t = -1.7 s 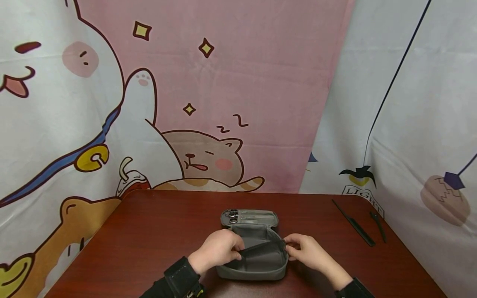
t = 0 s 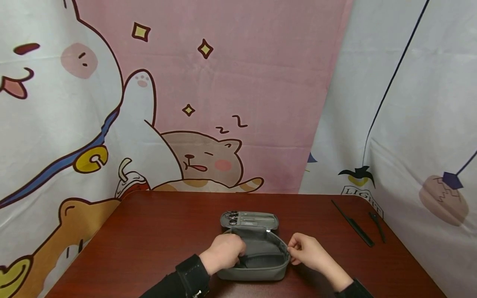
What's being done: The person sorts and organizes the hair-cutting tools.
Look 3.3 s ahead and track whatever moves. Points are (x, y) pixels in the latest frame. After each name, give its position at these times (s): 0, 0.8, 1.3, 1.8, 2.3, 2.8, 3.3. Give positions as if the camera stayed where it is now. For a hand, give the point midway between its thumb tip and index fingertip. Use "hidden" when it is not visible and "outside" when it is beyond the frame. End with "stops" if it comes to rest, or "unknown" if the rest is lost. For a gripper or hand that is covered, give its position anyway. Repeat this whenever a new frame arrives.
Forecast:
left hand: (238, 261) (238, 262) (238, 262) (245, 258) (231, 236) (225, 244) (222, 244)
right hand: (292, 252) (290, 247) (311, 232) (327, 229) (342, 228) (353, 226) (359, 229)

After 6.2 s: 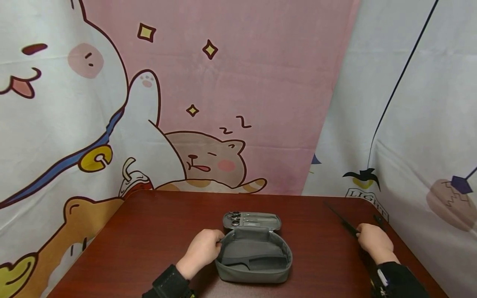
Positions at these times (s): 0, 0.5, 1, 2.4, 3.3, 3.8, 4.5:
black rat-tail comb: (347, 224) (329, 222) (313, 220) (268, 232) (258, 239) stops
left hand: (224, 245) (225, 245) (225, 245) (258, 231) (255, 239) stops
right hand: (361, 236) (343, 234) (327, 232) (288, 245) (278, 249) (276, 244) (287, 222)

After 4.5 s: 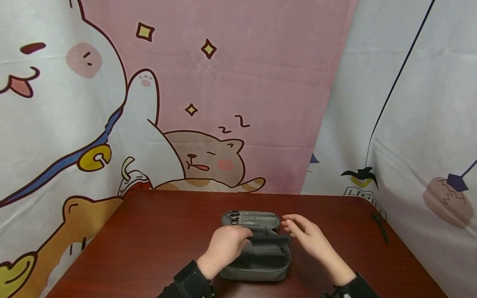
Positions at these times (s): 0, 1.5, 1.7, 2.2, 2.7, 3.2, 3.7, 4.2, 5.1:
black rat-tail comb: (256, 238) (255, 247) (255, 248) stops
left hand: (254, 240) (249, 247) (250, 249) (248, 250) (246, 249) (245, 248) (244, 250) (247, 250) (238, 238)
right hand: (286, 220) (289, 248) (289, 248) (290, 249) (289, 249) (289, 249) (289, 249) (288, 246) (292, 237)

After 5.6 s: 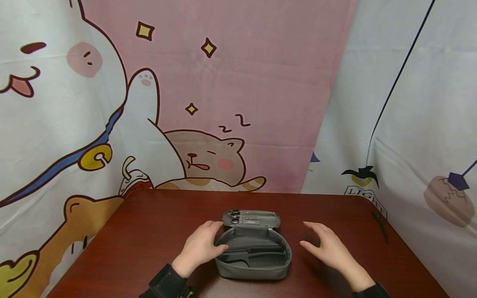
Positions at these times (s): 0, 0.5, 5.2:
right hand: (305, 233) (322, 232) unknown

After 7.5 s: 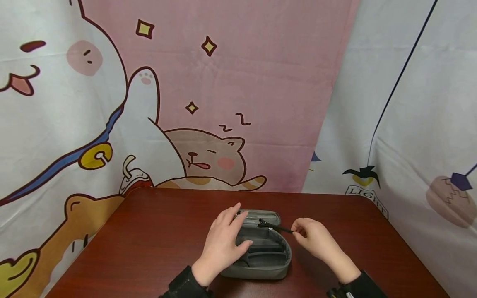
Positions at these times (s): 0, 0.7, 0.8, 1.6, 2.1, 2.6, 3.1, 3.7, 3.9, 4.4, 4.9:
black hair clip: (276, 227) (263, 240) (263, 241) (261, 242) (254, 236) (245, 228) (240, 227) (241, 231) (242, 232) (243, 235) (243, 237)
left hand: (252, 229) (263, 239) (263, 241) (261, 247) (260, 239) (250, 230) (245, 228) (244, 232) (245, 233) (245, 237) (246, 237)
right hand: (297, 235) (279, 242) (277, 243) (273, 245) (274, 236) (282, 233) (284, 239) (286, 245) stops

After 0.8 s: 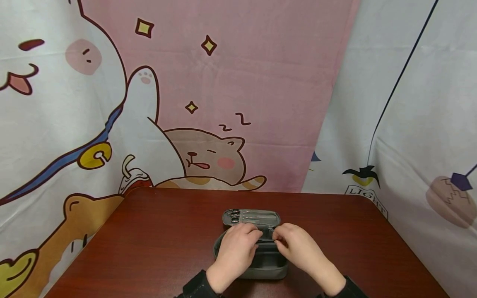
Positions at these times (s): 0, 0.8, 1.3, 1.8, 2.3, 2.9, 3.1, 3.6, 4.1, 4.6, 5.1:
black hair clip: (263, 241) (261, 242) (254, 236) (245, 228) (240, 227) (241, 231) (242, 232) (243, 235) (243, 237) (244, 241) (243, 242)
left hand: (263, 241) (261, 247) (260, 239) (250, 230) (244, 228) (244, 232) (245, 234) (245, 237) (246, 237) (246, 238) (241, 231)
right hand: (277, 243) (273, 245) (274, 236) (282, 233) (284, 239) (286, 245) stops

